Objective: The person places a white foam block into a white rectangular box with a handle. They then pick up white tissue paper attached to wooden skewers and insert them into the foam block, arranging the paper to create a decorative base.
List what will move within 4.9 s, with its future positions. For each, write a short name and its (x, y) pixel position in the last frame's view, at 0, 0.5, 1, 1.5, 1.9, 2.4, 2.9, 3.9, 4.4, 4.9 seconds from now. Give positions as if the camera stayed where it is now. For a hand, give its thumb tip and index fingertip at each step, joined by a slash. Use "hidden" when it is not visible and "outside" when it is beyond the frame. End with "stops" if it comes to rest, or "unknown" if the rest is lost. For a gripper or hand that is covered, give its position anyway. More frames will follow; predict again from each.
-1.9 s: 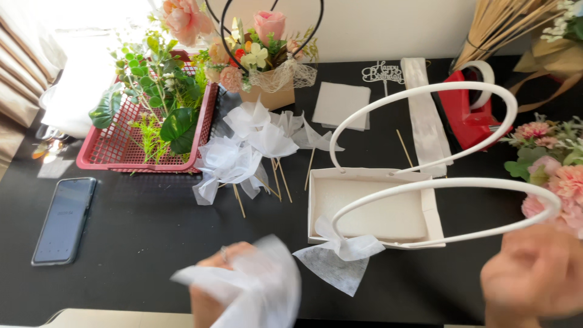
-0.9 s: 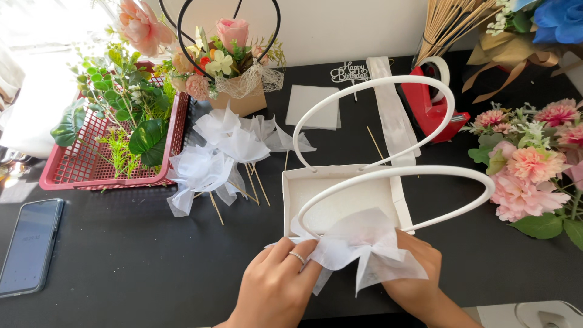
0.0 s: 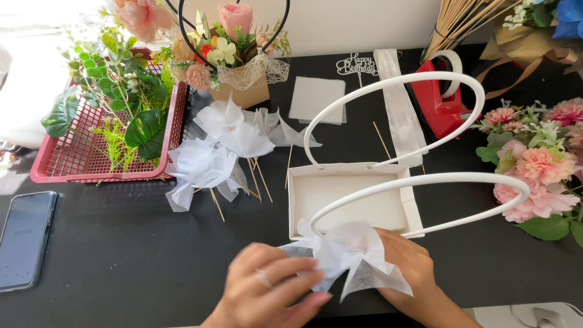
white tissue paper on a skewer: (357, 258) (350, 260) (349, 252) (347, 254) (348, 256) (348, 251) (346, 252) (343, 241) (353, 238) (353, 238)
white tissue paper on a skewer: (194, 160) (194, 160) (194, 160) (194, 160) (194, 160) (194, 160) (194, 160) (194, 160) (194, 160) (175, 166)
left hand: (322, 282)/(314, 270) (304, 202)/(313, 201) (322, 229)/(335, 234) (327, 230)/(320, 225) (340, 232)/(327, 230) (332, 232)/(324, 227) (337, 221)/(322, 225) (338, 212)/(353, 198) (205, 217)/(206, 213) (207, 195)/(207, 197)
right hand: (364, 258)/(360, 247) (352, 266)/(352, 253) (354, 250)/(346, 244) (354, 255)/(348, 244) (349, 252)/(351, 238) (357, 249)/(356, 233) (364, 271)/(363, 232) (369, 265)/(380, 250) (437, 253)/(450, 243) (415, 252)/(429, 242)

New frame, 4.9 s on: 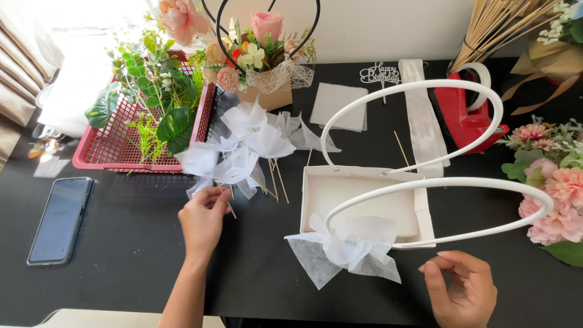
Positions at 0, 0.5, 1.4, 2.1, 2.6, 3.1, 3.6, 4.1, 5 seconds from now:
white tissue paper on a skewer: (200, 161) (260, 299) (399, 314) (445, 324) (435, 312) (433, 301) (434, 311) (466, 275) (447, 281)
left hand: (228, 191)/(227, 193) (249, 260)/(263, 253) (376, 296)/(376, 291) (412, 323)/outside (409, 313)/(385, 301) (407, 308)/(413, 298) outside/(452, 296) (455, 287)/(483, 242) (401, 278)/(462, 258)
right hand: (429, 263)/(444, 255) (464, 327)/(429, 289) outside/(418, 291) outside/(467, 310) outside/(444, 298) (422, 318)/(457, 273) outside/(453, 274) (448, 285)/(511, 249) (422, 262)/(423, 254)

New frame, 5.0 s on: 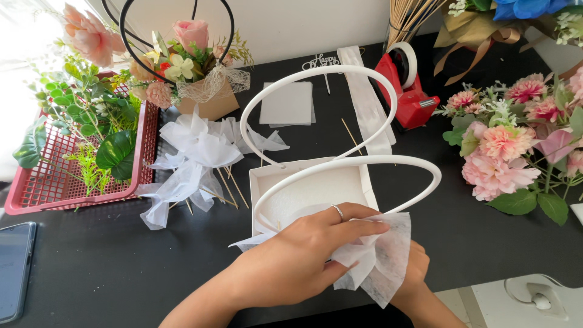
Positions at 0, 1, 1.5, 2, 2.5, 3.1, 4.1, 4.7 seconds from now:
white tissue paper on a skewer: (378, 255) (369, 270) (370, 269) (365, 271) (354, 262) (349, 256) (355, 252) (356, 250)
left hand: (338, 262)/(385, 230) (253, 177)/(272, 181) (314, 203)/(325, 210) (323, 211)/(329, 215) (323, 212)/(328, 221) (328, 211)/(332, 222) (328, 213)/(329, 218) (324, 222)/(332, 224)
right hand: (365, 240)/(366, 232) (356, 247)/(359, 241) (355, 244)/(356, 239) (348, 248)/(350, 239) (342, 243)/(346, 227) (353, 235)/(355, 234) (358, 230)/(362, 228) (360, 229)/(374, 235)

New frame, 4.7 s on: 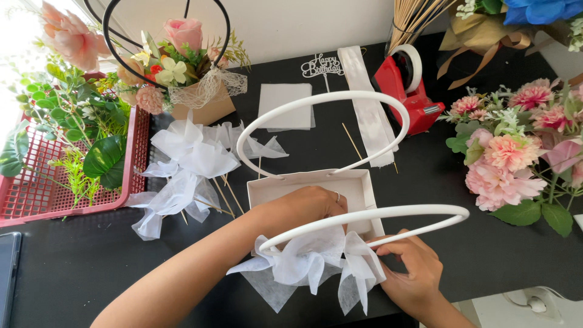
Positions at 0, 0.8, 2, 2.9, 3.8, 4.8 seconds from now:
white box with loop handles: (326, 205) (326, 205) (326, 205) (326, 205) (315, 193) (313, 192)
white tissue paper on a skewer: (361, 271) (356, 267) (364, 271) (363, 263) (352, 236) (352, 232)
left hand: (327, 240)/(336, 242) (333, 237)/(333, 238) (325, 275)/(343, 270) (345, 250)/(336, 253) (340, 229)/(339, 215) (335, 224)/(335, 221)
right hand: (365, 249)/(380, 255) (366, 255)/(377, 261) (392, 255)/(370, 250) (399, 267)/(414, 262) (362, 228)/(374, 214) (360, 240)/(362, 239)

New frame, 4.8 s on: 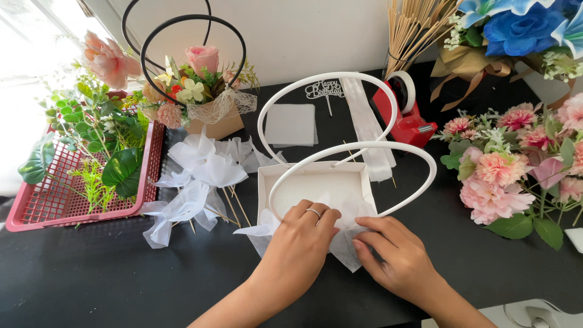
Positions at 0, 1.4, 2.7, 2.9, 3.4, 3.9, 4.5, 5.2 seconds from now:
white tissue paper on a skewer: (350, 232) (354, 230) (345, 240) (341, 238) stops
left hand: (334, 225)/(334, 223) (333, 219)/(359, 210) (320, 217)/(330, 201) (306, 227)/(324, 207) (302, 234)/(308, 223) (302, 237)/(305, 244) (294, 245)/(303, 237) (326, 260)/(309, 239)
right hand: (357, 240)/(360, 240) (357, 227)/(357, 223) (351, 227)/(344, 215) (349, 227)/(343, 212) (346, 228)/(343, 210) (343, 228)/(349, 211) (338, 228)/(339, 221) (338, 226)/(342, 223)

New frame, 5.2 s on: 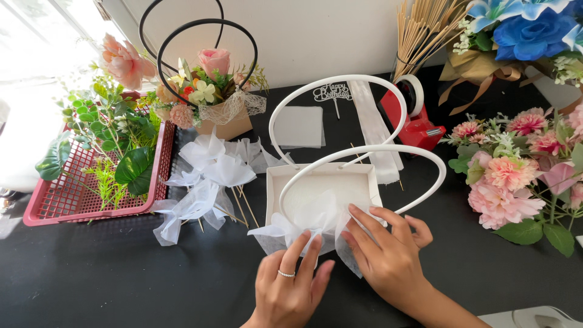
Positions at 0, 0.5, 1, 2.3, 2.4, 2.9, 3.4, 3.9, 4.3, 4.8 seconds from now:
white tissue paper on a skewer: (347, 237) (345, 235) (343, 234) (350, 237) (351, 237) (359, 237) stops
white tissue paper on a skewer: (199, 200) (199, 200) (199, 200) (199, 200) (199, 200) (199, 200) (199, 200) (198, 235) (397, 311) (509, 286)
left hand: (333, 260)/(317, 240) (324, 226)/(323, 224) (323, 236)/(324, 225) (272, 246)/(261, 237) (278, 246)/(267, 235) (189, 252)/(176, 249) (223, 226)/(218, 214) (220, 239)/(221, 261) (344, 313)/(349, 325) (402, 311)/(400, 305)
right hand: (345, 227)/(349, 224) (342, 228)/(336, 223) (342, 230)/(337, 221) (361, 237)/(356, 225) (359, 235)/(354, 226) (400, 249)/(396, 233) (377, 240)/(384, 214) (400, 240)/(410, 220) (382, 310)/(373, 307) (449, 269)/(456, 261)

